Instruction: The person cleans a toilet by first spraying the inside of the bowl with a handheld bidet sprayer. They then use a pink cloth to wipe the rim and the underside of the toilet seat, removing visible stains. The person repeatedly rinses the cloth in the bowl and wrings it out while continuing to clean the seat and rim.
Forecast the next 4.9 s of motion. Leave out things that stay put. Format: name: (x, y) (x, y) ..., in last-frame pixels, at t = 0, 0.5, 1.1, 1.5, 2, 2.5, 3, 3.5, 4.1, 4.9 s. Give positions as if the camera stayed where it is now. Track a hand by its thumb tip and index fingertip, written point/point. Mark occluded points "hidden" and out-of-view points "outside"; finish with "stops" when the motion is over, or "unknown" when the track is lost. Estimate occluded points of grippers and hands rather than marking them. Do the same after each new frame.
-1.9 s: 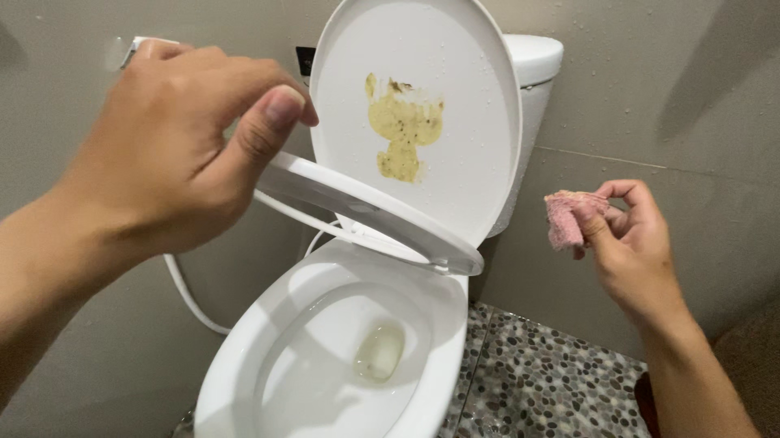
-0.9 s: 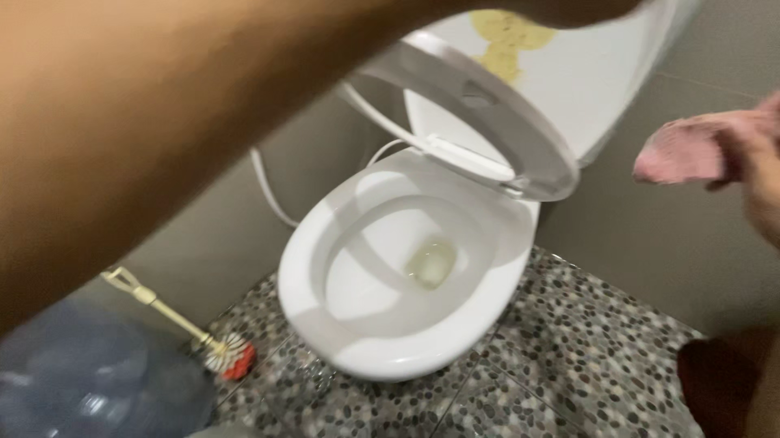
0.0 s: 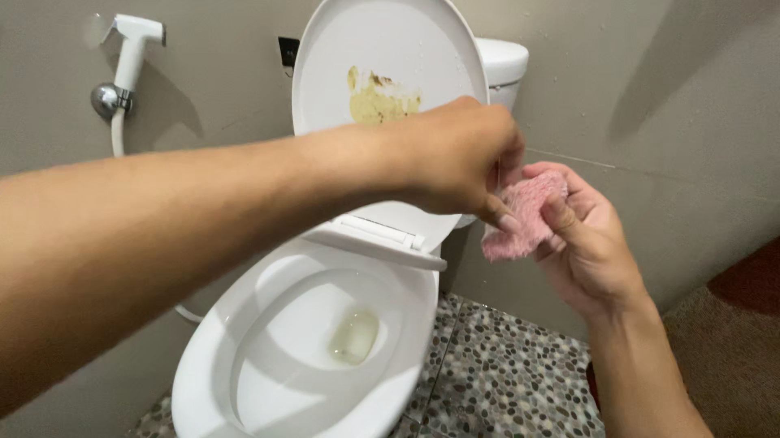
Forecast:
pink cloth: (524, 217) (425, 130) outside (415, 16) (384, 18) (334, 119) (349, 158) (349, 192) (345, 44) (345, 188)
left hand: (504, 221)/(492, 183) (416, 95)/(410, 76) (290, 53)/(285, 37) (303, 121)/(306, 101) (299, 92)/(325, 103) (285, 90)/(321, 112) (303, 102)/(330, 121) (298, 100)/(313, 109) (291, 98)/(303, 104) (290, 97)/(310, 104)
right hand: (553, 194)/(524, 174) (426, 144)/(417, 120) (449, 2)/outside (393, 71)/(412, 8) (350, 73)/(384, 3) (333, 175)/(325, 118) (368, 188)/(344, 171) (364, 219)/(347, 199) (347, 106)/(341, 50) (357, 224)/(339, 191)

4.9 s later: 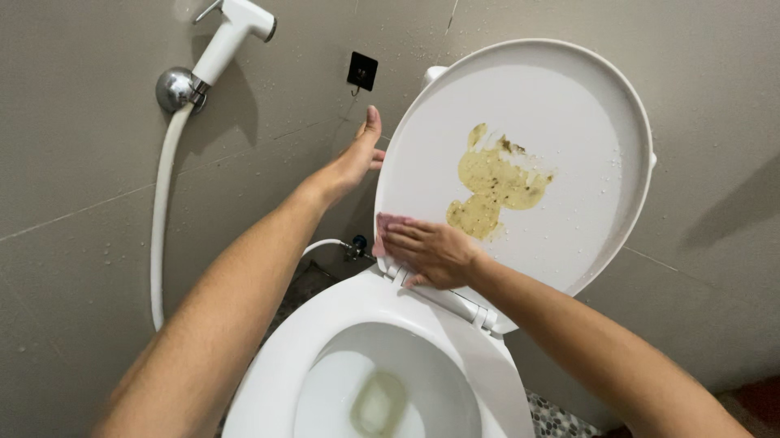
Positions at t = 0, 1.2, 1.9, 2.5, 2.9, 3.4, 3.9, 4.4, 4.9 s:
pink cloth: (392, 235) (457, 94) (608, 195) (575, 201) (515, 137) (458, 246) (613, 122) (418, 228) (490, 290)
left hand: (373, 114)/(370, 117) (429, 83)/(423, 87) (525, 64)/(516, 36) (533, 67)/(517, 37) (533, 68)/(514, 38) (526, 76)/(511, 38) (530, 74)/(515, 32) (524, 70)/(501, 36) (538, 67)/(508, 66)
right hand: (400, 286)/(381, 235) (429, 174)/(439, 108) (524, 226)/(608, 189) (508, 239)/(558, 188) (465, 205)/(500, 140) (461, 314)/(446, 255) (546, 191)/(586, 120) (414, 283)/(410, 220) (476, 349)/(480, 287)

